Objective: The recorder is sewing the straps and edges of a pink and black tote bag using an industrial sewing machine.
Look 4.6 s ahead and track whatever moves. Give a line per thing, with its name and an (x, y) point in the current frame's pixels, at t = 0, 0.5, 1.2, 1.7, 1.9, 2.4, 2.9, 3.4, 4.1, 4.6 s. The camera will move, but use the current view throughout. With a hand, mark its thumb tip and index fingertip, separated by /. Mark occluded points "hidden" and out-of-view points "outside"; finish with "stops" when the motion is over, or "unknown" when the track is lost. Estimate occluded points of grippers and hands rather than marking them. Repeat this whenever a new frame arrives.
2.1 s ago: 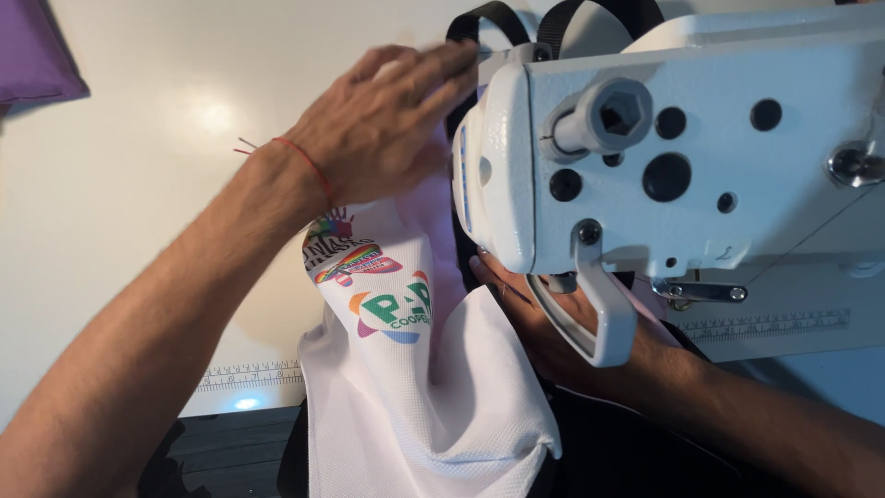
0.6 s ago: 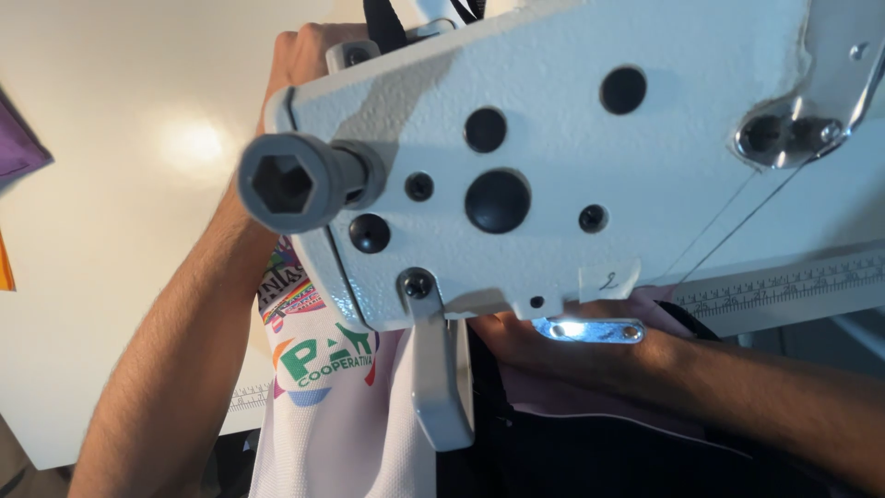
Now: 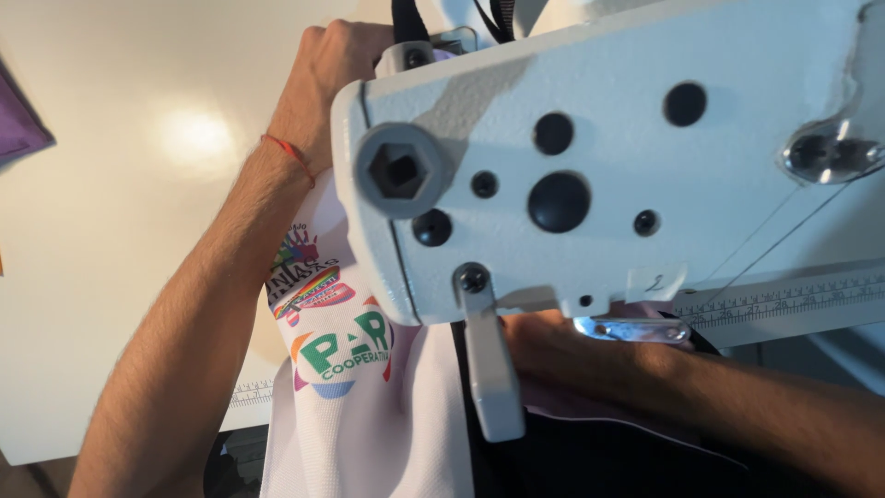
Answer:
pink and black tote bag: (429, 380) (453, 381) (449, 378) (477, 371) (477, 366) (491, 366) (492, 356) (491, 357) (489, 366) (495, 390)
left hand: (416, 83)/(400, 62) (411, 77)/(385, 84) (408, 69)/(387, 83) (425, 79)/(403, 68) (429, 78)/(408, 69) (418, 66)/(398, 65) (400, 55)/(384, 64) (400, 53)/(383, 55) (440, 44)/(403, 57) (452, 33)/(434, 49)
right hand: (521, 342)/(530, 319) (524, 361)/(533, 336) (507, 352)/(511, 325) (513, 346)/(467, 263) (512, 344)/(479, 267) (502, 312)/(477, 277) (499, 300)/(465, 268) (496, 305)/(463, 275) (509, 311)/(468, 274) (521, 283)/(512, 267)

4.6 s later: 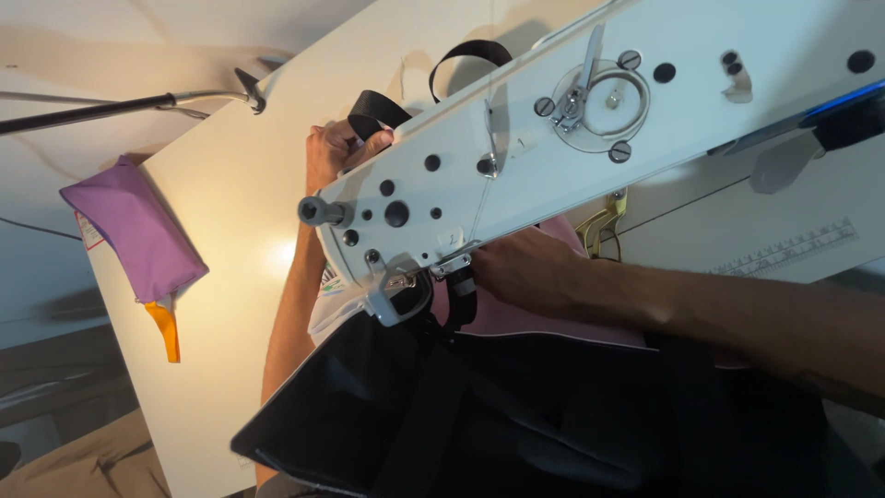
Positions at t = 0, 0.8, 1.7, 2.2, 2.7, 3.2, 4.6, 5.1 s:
pink and black tote bag: (484, 360) (486, 366) (491, 359) (486, 364) (487, 364) (496, 363) (521, 323) (533, 301)
gold-handled scissors: (604, 224) (604, 224) (604, 224) (604, 224) (604, 224) (604, 224) (604, 224) (639, 197)
left hand: (391, 132)/(387, 143) (396, 131)/(393, 140) (393, 124)/(384, 131) (390, 120)/(382, 132) (392, 121)/(381, 130) (390, 119)/(377, 132) (398, 127)/(382, 137) (430, 114)/(404, 129)
right hand: (479, 273)/(474, 265) (471, 310)/(450, 277) (482, 312)/(452, 270) (483, 298)/(451, 271) (483, 294)/(456, 272) (488, 292)/(464, 272) outside (662, 219)/(632, 189)

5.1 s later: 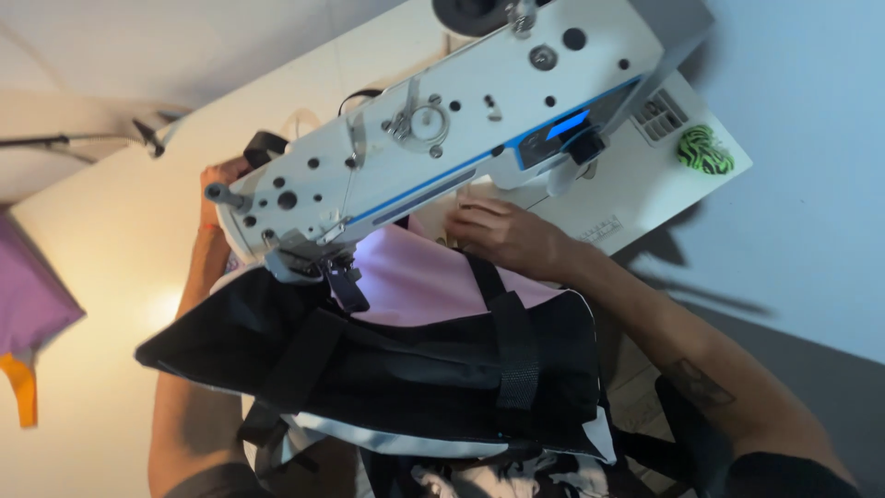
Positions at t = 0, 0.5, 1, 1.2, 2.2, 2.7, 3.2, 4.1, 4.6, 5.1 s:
pink and black tote bag: (401, 332) (393, 325) (380, 321) (380, 314) (458, 282) (417, 306) (392, 282) (390, 275) (368, 261) (346, 257)
gold-handled scissors: (456, 232) (537, 214) (701, 115) (682, 73) (662, 103) (662, 103) (662, 103) (662, 103) (662, 103) hidden
left hand: (300, 173)/(278, 185) (335, 201)/(316, 208) (331, 165)/(311, 172) (329, 143)/(309, 149) (216, 148)/(212, 141) (251, 342)/(186, 273) (308, 402)/(294, 403) (439, 398)/(434, 339) (457, 370)/(449, 312) (302, 291)/(303, 263)
right hand: (478, 250)/(452, 227) (559, 258)/(542, 216) (709, 146)/(695, 115) (705, 80)/(687, 64) (653, 343)/(641, 262) (611, 302)/(641, 244) (547, 224)/(544, 183) (480, 185)/(468, 166) (471, 186)/(499, 148) (304, 365)/(288, 300)

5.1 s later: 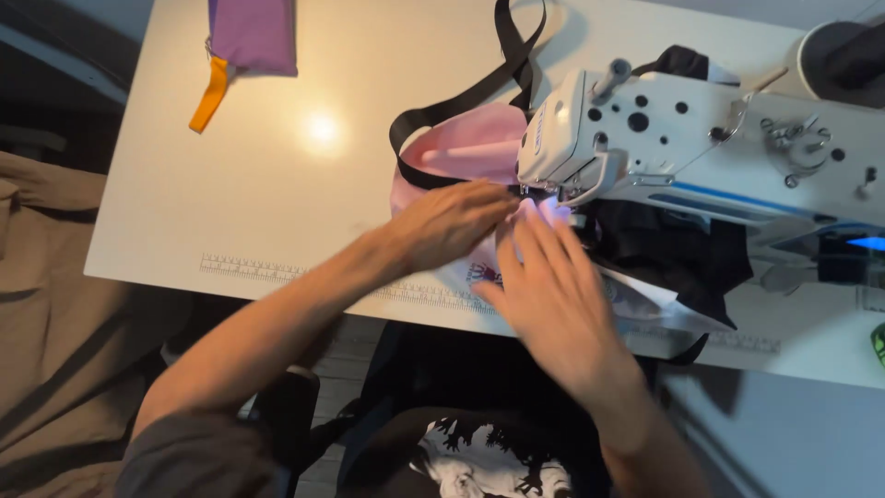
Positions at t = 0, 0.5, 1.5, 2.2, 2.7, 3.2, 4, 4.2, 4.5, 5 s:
pink and black tote bag: (567, 235) (551, 244) (552, 259) (558, 253) stops
left hand: (488, 230)/(507, 209) (483, 241)/(505, 214) (474, 253)/(503, 219) (475, 248)/(505, 215) (481, 247)/(505, 219) (478, 244)/(505, 215) stops
right hand: (478, 293)/(505, 233) (468, 279)/(523, 230) (452, 255)/(519, 227) (459, 271)/(520, 218) (454, 263)/(529, 217) (473, 272)/(526, 221) (469, 268)/(532, 214) (471, 271)/(529, 223) (456, 274)/(518, 224) (454, 283)/(520, 247)

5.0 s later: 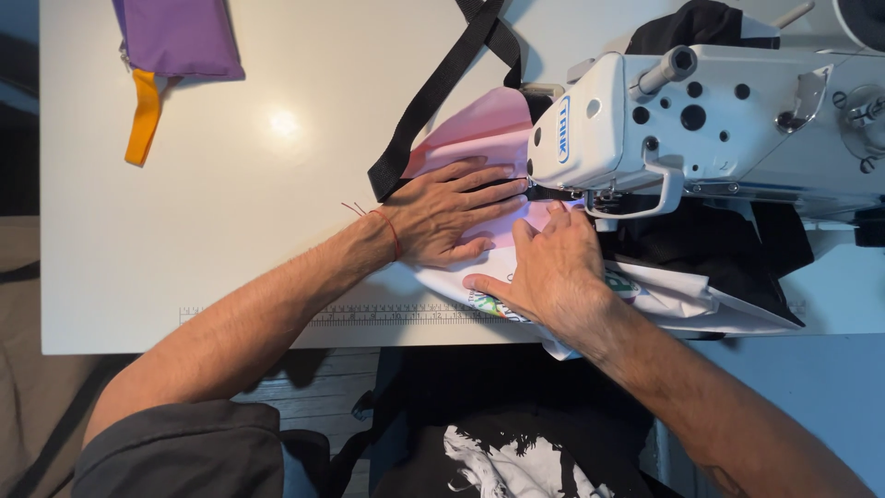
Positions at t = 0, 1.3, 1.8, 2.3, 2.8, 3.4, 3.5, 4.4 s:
left hand: (483, 240)/(522, 198) (481, 247)/(511, 205) (493, 256)/(510, 211) (477, 249)/(506, 204) (412, 243)/(403, 201) (501, 220)/(517, 194) (502, 220)/(519, 192) (507, 233)/(516, 198)
right hand: (471, 287)/(536, 234) (478, 283)/(539, 247) (484, 282)/(520, 244) (461, 290)/(514, 222) (433, 301)/(479, 222) (429, 310)/(476, 251) (433, 315)/(479, 250) (751, 249)/(806, 231)

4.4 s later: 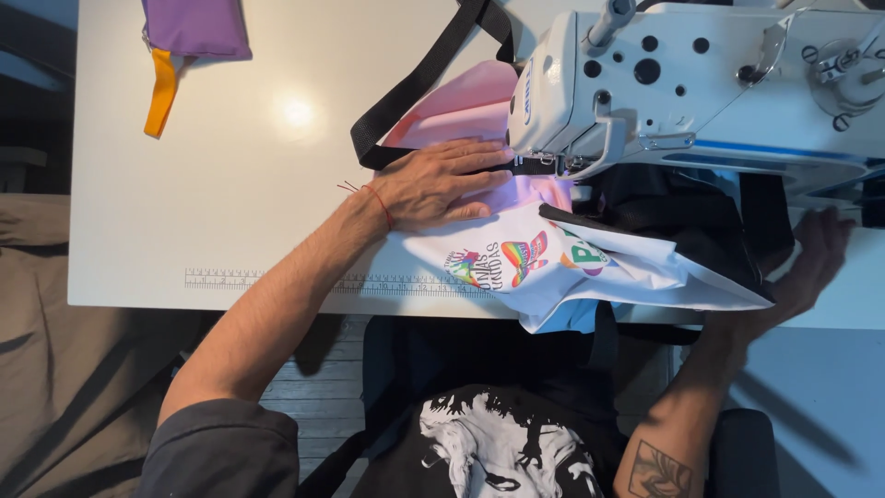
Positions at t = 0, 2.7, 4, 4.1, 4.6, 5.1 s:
pink and black tote bag: (560, 208) (545, 213) (469, 126) (463, 129) (455, 148) (452, 138)
left hand: (489, 217)/(502, 184) (491, 114)/(498, 85) (436, 233)/(394, 234) (412, 251)/(404, 226) (368, 252)/(377, 257) (475, 233)/(474, 178)
right hand: (744, 240)/(803, 221) (777, 407)/(751, 335) (630, 138)/(652, 109) (618, 180)/(631, 160) (465, 307)/(465, 271) (454, 347)/(479, 267)

